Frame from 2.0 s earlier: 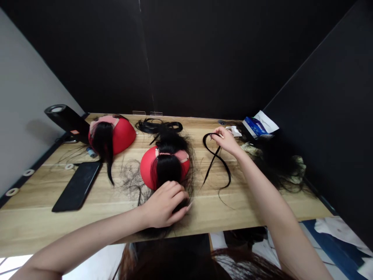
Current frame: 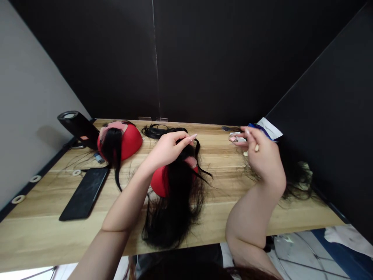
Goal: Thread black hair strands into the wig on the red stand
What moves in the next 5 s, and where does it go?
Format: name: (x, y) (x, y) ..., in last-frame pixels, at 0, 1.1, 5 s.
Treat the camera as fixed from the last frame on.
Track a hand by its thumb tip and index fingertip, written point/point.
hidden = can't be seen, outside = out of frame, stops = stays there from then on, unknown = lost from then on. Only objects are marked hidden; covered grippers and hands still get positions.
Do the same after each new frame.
thin bundle of black hair strands: (196, 145) (193, 144) (138, 149)
wooden-handled hook needle: (255, 146) (217, 142) (263, 133)
left hand: (197, 136)/(192, 147) (198, 151)/(194, 139) (147, 127)/(156, 138)
right hand: (247, 133)/(237, 130) (201, 143)/(196, 147) (201, 141)/(198, 121)

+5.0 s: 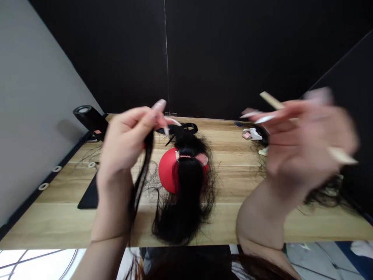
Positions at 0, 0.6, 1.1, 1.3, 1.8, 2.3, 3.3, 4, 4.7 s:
thin bundle of black hair strands: (149, 144) (177, 121) (179, 134) (179, 137) (183, 140) (166, 139) (157, 146) (158, 152) (159, 160)
wooden-handled hook needle: (306, 128) (210, 131) (207, 138) (205, 134) (208, 136) (211, 136) (206, 135) (225, 130) (194, 130)
left hand: (159, 120)/(168, 132) (184, 121)/(183, 133) (183, 126)/(180, 139) (180, 141)/(178, 125) (185, 140)/(182, 146) (163, 104)/(171, 121) (175, 121)/(170, 137) (180, 123)/(172, 136) (185, 129)/(184, 139)
right hand: (219, 136)/(215, 114) (188, 135)/(190, 116) (186, 137)/(184, 137) (186, 135)/(187, 143) (190, 137)/(189, 143) (198, 140)/(192, 140) (185, 137)/(184, 127) (254, 109)/(215, 123) (181, 141)/(179, 130)

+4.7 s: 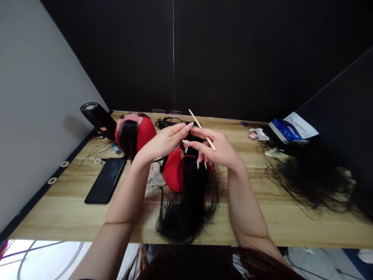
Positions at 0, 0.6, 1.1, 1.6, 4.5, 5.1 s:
thin bundle of black hair strands: (166, 159) (164, 167) (179, 142) (183, 146) (181, 150) (182, 150)
wooden-handled hook needle: (202, 130) (200, 135) (208, 131) (208, 135) (211, 133) (211, 133)
left hand: (193, 128)/(190, 138) (195, 132)/(191, 143) (131, 161)/(121, 155) (124, 169)/(117, 161) unknown
right hand: (189, 141)/(186, 129) (189, 141)/(187, 143) (194, 136)/(193, 139) (197, 144)/(194, 148) (198, 140)/(201, 144) (198, 141)/(199, 144)

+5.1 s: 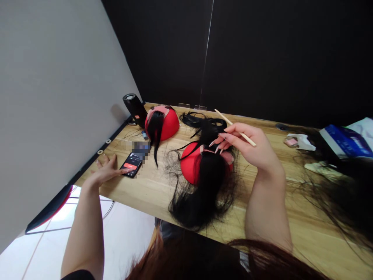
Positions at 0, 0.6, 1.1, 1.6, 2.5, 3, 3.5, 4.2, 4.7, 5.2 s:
thin bundle of black hair strands: (202, 141) (201, 141) (227, 135) (228, 133) (225, 134) (228, 129) (233, 127) (228, 130) (227, 133) (170, 160)
wooden-handled hook needle: (235, 128) (230, 129) (246, 125) (251, 124) (265, 116) (251, 116) (261, 116) (256, 116) (248, 122) (255, 123)
left hand: (130, 165)/(114, 155) (136, 140)/(136, 133) (236, 141)/(223, 134) (233, 133)/(227, 138) (235, 121)/(229, 137) (234, 126)/(240, 132) (231, 125)/(232, 132) (232, 132)/(228, 135) (225, 120)/(228, 139) (163, 168)/(163, 176)
right hand: (220, 135)/(221, 138) (215, 137)/(216, 141) (234, 136)/(229, 138) (236, 132)/(231, 134) (239, 142)/(243, 112) (229, 134)/(230, 113) (236, 129)/(236, 124) (237, 130)/(228, 128) (232, 133)/(227, 132) (230, 135)/(230, 129)

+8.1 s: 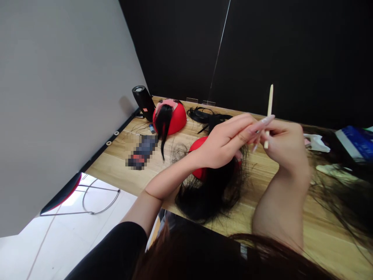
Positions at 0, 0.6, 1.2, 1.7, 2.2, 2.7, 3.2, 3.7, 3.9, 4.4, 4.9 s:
thin bundle of black hair strands: hidden hidden (250, 131) (255, 125) (257, 122) (240, 129) (247, 125) (197, 159) (197, 159) (199, 159) (243, 125)
wooden-handled hook needle: (269, 116) (281, 111) (285, 108) (294, 109) (296, 109) (293, 98) (282, 109) (290, 111) (294, 111) (283, 109) (292, 108)
left hand: (263, 127)/(263, 146) (254, 124)/(264, 125) (256, 125)/(266, 132) (252, 123)/(264, 125) (251, 123)/(247, 137) (254, 129)/(252, 133) (250, 125)/(248, 135) (253, 121)/(240, 137) (253, 125)/(254, 136) (257, 128)/(260, 142) (252, 126)/(238, 132)
right hand: (248, 129)/(246, 136) (245, 140)/(248, 116) (251, 126)/(251, 118) (255, 121)/(258, 117) (255, 120)/(260, 114) (247, 126)/(237, 120) (252, 123)/(246, 122) (252, 128)/(253, 118) (253, 139)/(260, 111) (250, 127)/(249, 120) (252, 123)/(252, 118)

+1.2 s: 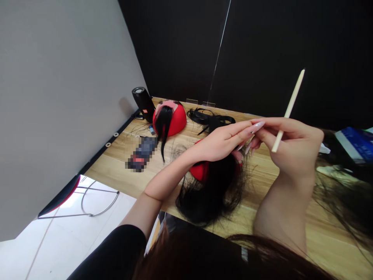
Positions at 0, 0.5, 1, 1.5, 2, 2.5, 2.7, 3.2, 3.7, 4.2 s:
thin bundle of black hair strands: (252, 134) (257, 127) (259, 125) (242, 131) (249, 127) (199, 163) (199, 162) (200, 162) (245, 127) (247, 130)
wooden-handled hook needle: (288, 110) (297, 112) (299, 112) (296, 100) (285, 112) (292, 113) (297, 114) (286, 112) (295, 110) (290, 108)
left hand: (259, 128)/(268, 134) (254, 126)/(266, 127) (254, 125)/(249, 140) (256, 132)/(254, 135) (253, 128)/(250, 138) (256, 124)/(242, 140) (255, 128)/(257, 139) (260, 131)/(262, 145) (254, 128)/(240, 134) (254, 132)/(249, 134)
right hand: (253, 128)/(254, 121) (258, 123)/(260, 120) (257, 122)/(262, 116) (249, 128)/(238, 123) (254, 126)/(247, 124) (254, 130)/(255, 120) (256, 141)/(262, 114) (252, 129)/(252, 122) (254, 126)/(254, 121) (255, 130)/(247, 124)

